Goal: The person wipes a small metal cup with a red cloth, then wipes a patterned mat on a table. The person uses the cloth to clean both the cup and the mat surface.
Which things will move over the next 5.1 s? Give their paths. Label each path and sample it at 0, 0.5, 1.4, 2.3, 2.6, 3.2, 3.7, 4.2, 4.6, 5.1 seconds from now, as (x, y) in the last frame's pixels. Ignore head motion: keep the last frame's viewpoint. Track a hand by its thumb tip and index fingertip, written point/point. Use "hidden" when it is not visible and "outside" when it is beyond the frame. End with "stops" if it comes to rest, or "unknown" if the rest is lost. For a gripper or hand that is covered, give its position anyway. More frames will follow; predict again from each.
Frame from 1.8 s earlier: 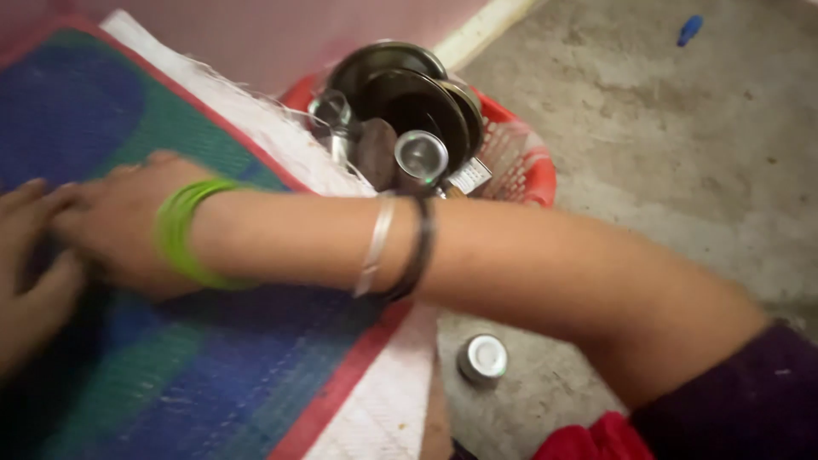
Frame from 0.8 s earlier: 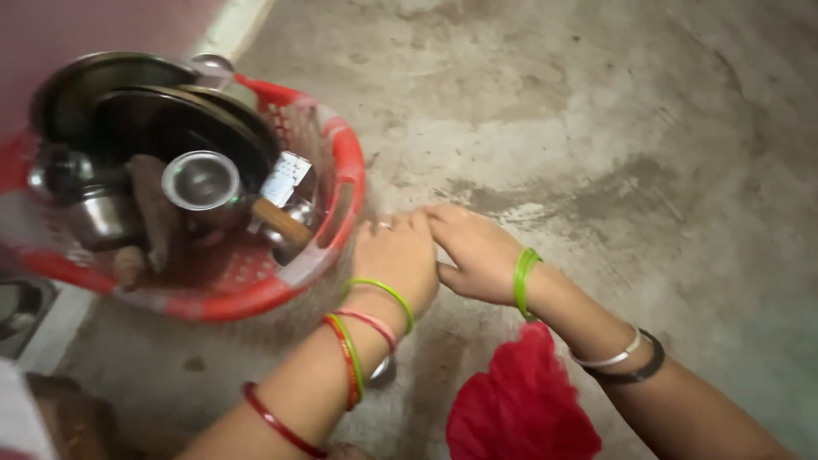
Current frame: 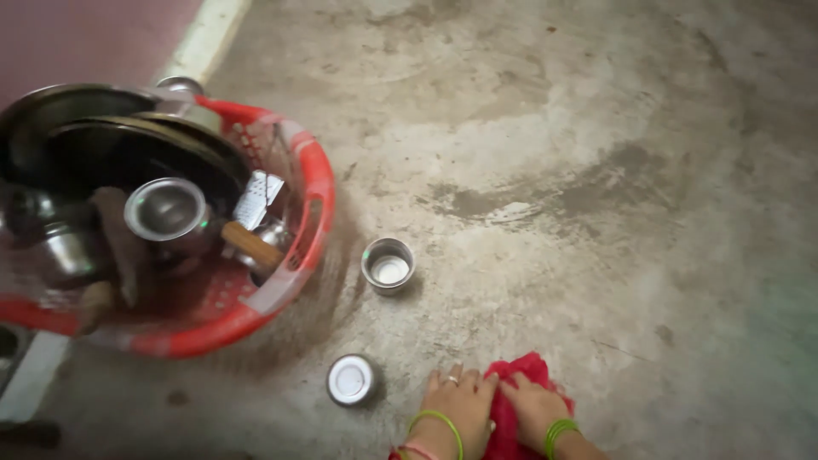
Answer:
red cloth: (514, 406) (459, 331) (425, 350) (337, 284) (155, 346) outside hidden hidden hidden hidden
left hand: (490, 425)/(489, 370) (459, 367)/(418, 282) (388, 363)/(377, 325) (286, 316)/(259, 257) (72, 424)/(11, 304) unknown
right hand: (514, 422)/(499, 378) (467, 321)/(469, 293) (430, 343)/(432, 316) (365, 268)/(365, 233) (196, 327)/(195, 265) outside unknown

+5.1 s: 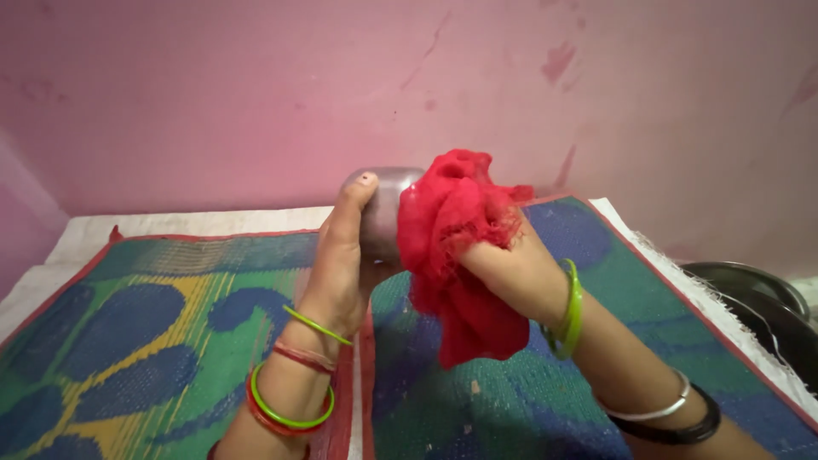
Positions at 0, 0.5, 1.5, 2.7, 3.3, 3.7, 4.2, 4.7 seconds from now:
red cloth: (460, 249) (457, 274) (435, 325) (428, 289) (425, 288) (434, 323) (444, 322) (435, 291)
small steel cup: (383, 215) (405, 226) (398, 257) (402, 246) (402, 248) (402, 243) stops
left hand: (361, 177)/(398, 183) (378, 185)/(407, 183) (391, 206)/(407, 200) (384, 195)/(408, 191) (386, 196)/(409, 199) (383, 195)/(406, 189) stops
right hand: (449, 246)/(435, 223) (409, 305)/(411, 278) (396, 321)/(389, 284) (401, 310)/(393, 283) (401, 307)/(391, 278) (375, 307)/(376, 259) (377, 296)/(372, 236) (377, 312)/(379, 248)

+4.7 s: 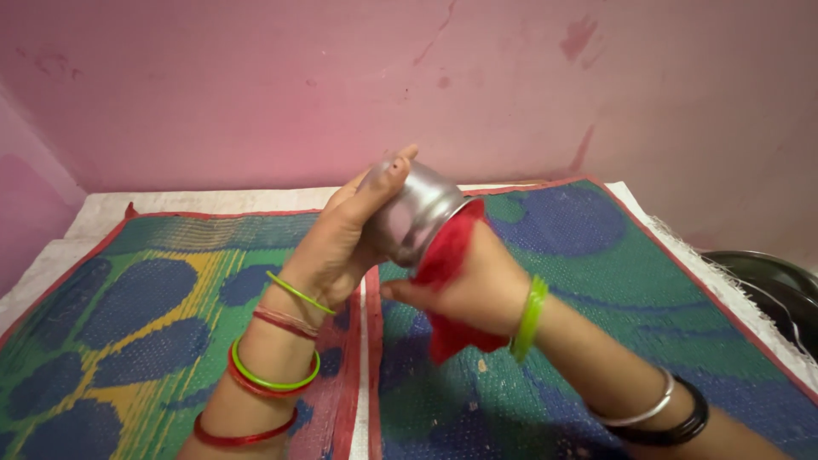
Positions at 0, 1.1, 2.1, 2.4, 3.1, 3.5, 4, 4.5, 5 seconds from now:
red cloth: (450, 268) (439, 272) (448, 310) (437, 273) (439, 271) (453, 289) (467, 306) (457, 290) (442, 277)
small steel cup: (417, 212) (414, 216) (411, 216) (414, 227) (414, 219) (409, 214) (415, 203) (411, 221) (415, 229)
right hand: (389, 288)/(393, 223) (384, 300)/(394, 237) (383, 278)/(381, 229) (399, 303)/(404, 249) (401, 294)/(407, 260) (382, 293)/(386, 226) (391, 268)/(387, 209) (379, 302)/(383, 240) (390, 314)/(396, 256)

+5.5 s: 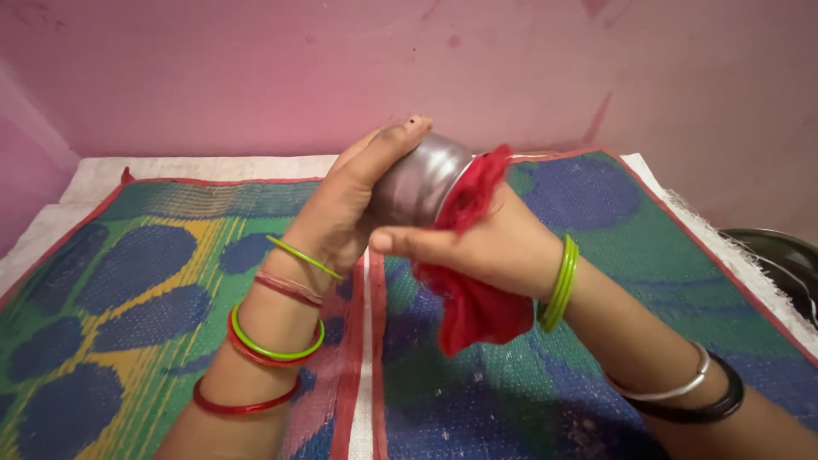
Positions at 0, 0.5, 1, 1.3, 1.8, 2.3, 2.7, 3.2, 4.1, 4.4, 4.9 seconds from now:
red cloth: (478, 268) (528, 224) (535, 203) (513, 187) (509, 237) (514, 233) (514, 233) (510, 253) (478, 214) (428, 163) (480, 215)
small steel cup: (421, 183) (442, 213) (449, 209) (443, 197) (396, 212) (402, 238) (408, 204) (427, 213) (424, 204) stops
left hand: (412, 121)/(433, 130) (432, 159)/(473, 167) (454, 215)/(469, 158) (457, 228)/(434, 107) (423, 200)/(377, 160) (423, 207)/(415, 208) (399, 171)/(395, 177) (386, 141)/(397, 177) (337, 104)/(411, 175) (335, 98)/(395, 163) (343, 73)/(414, 153)
right hand: (383, 240)/(384, 191) (489, 155)/(460, 178) (541, 92)/(503, 129) (563, 105)/(532, 120) (469, 252)/(457, 199) (513, 165)/(491, 130) (522, 142)/(513, 95) (466, 229)/(471, 194) (483, 130)/(451, 133) (433, 165)/(452, 111) (483, 123)/(448, 125)

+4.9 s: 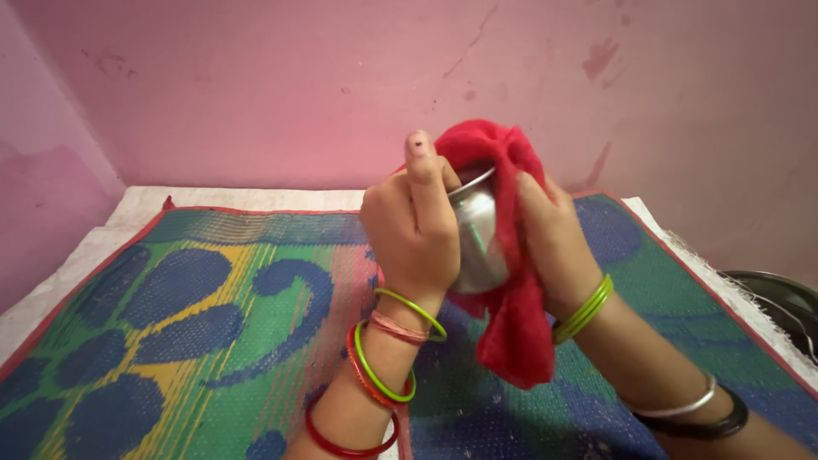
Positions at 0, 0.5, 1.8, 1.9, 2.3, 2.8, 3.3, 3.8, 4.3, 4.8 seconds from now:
red cloth: (509, 249) (514, 269) (474, 215) (484, 229) (485, 215) (509, 245) (529, 258) (480, 211) (501, 217) (523, 247)
small steel cup: (473, 233) (471, 232) (457, 241) (456, 242) (452, 237) (466, 232) (474, 230) (466, 229) (457, 228) (471, 223)
left hand: (418, 136)/(460, 195) (403, 132)/(443, 193) (397, 140)/(440, 204) (396, 140)/(442, 199) (376, 138)/(443, 199) (380, 142)/(440, 213) (393, 143)/(429, 216) (413, 133)/(438, 180) (377, 139)/(443, 205) (377, 140)/(440, 210)
right hand: (513, 173)/(482, 173) (515, 175)/(481, 171) (472, 197)/(481, 160) (481, 191)/(479, 165) (485, 190)/(487, 160) (503, 175)/(478, 170) (511, 167)/(476, 164) (468, 197)/(482, 145) (494, 172)/(487, 152) (511, 160)/(479, 160)

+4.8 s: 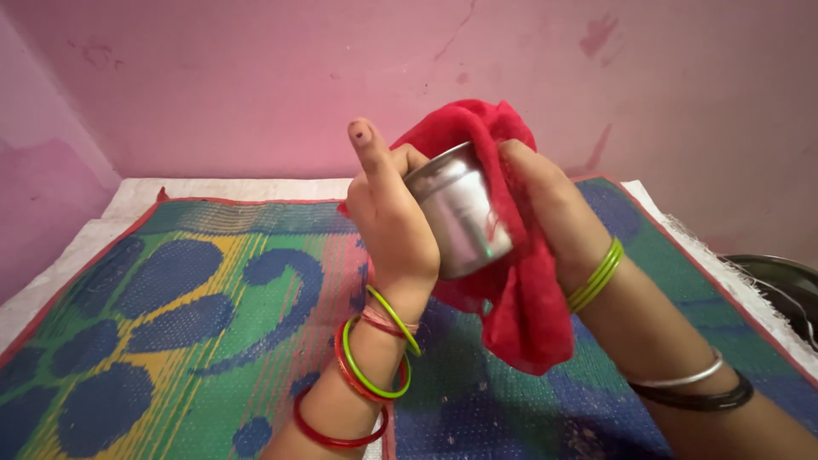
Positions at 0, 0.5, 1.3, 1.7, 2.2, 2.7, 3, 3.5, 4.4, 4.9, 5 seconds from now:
red cloth: (511, 236) (498, 212) (513, 285) (502, 236) (520, 290) (515, 297) (513, 271) (508, 283) (468, 194) (473, 199) (475, 204)
small steel cup: (456, 212) (454, 218) (479, 233) (463, 236) (484, 228) (482, 227) (475, 226) (473, 224) (395, 196) (407, 193) (409, 192)
left hand: (354, 129)/(426, 200) (359, 133)/(432, 199) (447, 150)/(455, 199) (487, 166)/(461, 209) (475, 169)/(465, 188) (504, 170)/(475, 197) (492, 171)/(468, 200) (476, 167)/(459, 191) (389, 162)/(416, 157) (386, 157)/(408, 158) (387, 154)/(413, 157)
right hand: (497, 146)/(465, 148) (488, 152)/(481, 133) (517, 187)/(478, 189) (503, 203)/(505, 173) (527, 185)/(494, 185) (530, 191)/(499, 189) (527, 190)/(502, 184) (528, 191)/(489, 189) (464, 249)/(474, 208) (461, 235)/(491, 191) (459, 240)/(487, 196)

